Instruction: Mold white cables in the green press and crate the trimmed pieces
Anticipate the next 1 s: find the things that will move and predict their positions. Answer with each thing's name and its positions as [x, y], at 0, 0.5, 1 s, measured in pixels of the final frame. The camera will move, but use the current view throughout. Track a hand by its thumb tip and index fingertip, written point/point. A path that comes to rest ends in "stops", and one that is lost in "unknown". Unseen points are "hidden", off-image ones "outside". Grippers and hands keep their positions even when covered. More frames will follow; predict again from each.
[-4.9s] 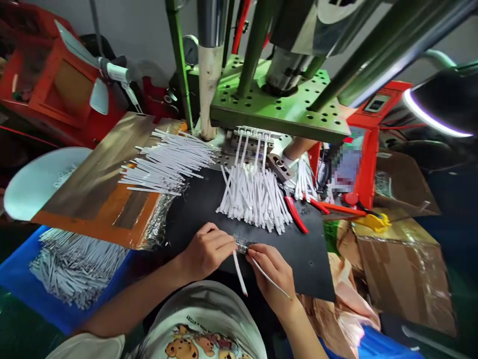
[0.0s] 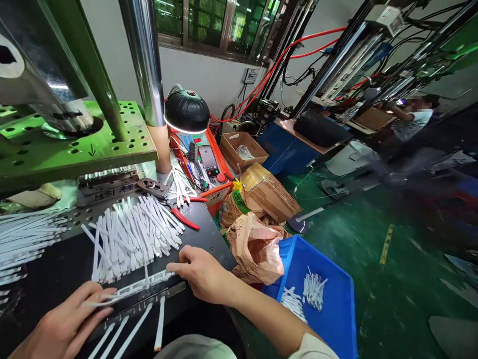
right hand: [184, 274]/[167, 269] [212, 198]/[207, 198] [180, 263]/[176, 255]

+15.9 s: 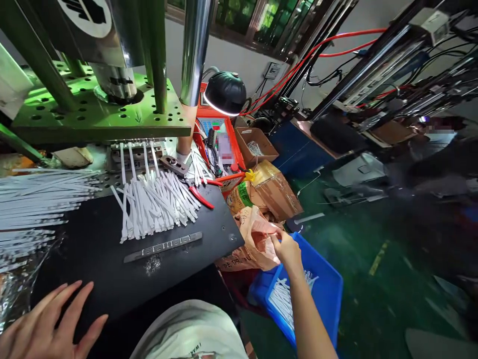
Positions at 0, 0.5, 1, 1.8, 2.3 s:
right hand: [265, 226]/[267, 232] [219, 247]/[208, 236] [220, 248]/[209, 236] [197, 251]/[185, 237] [76, 234]/[80, 235]

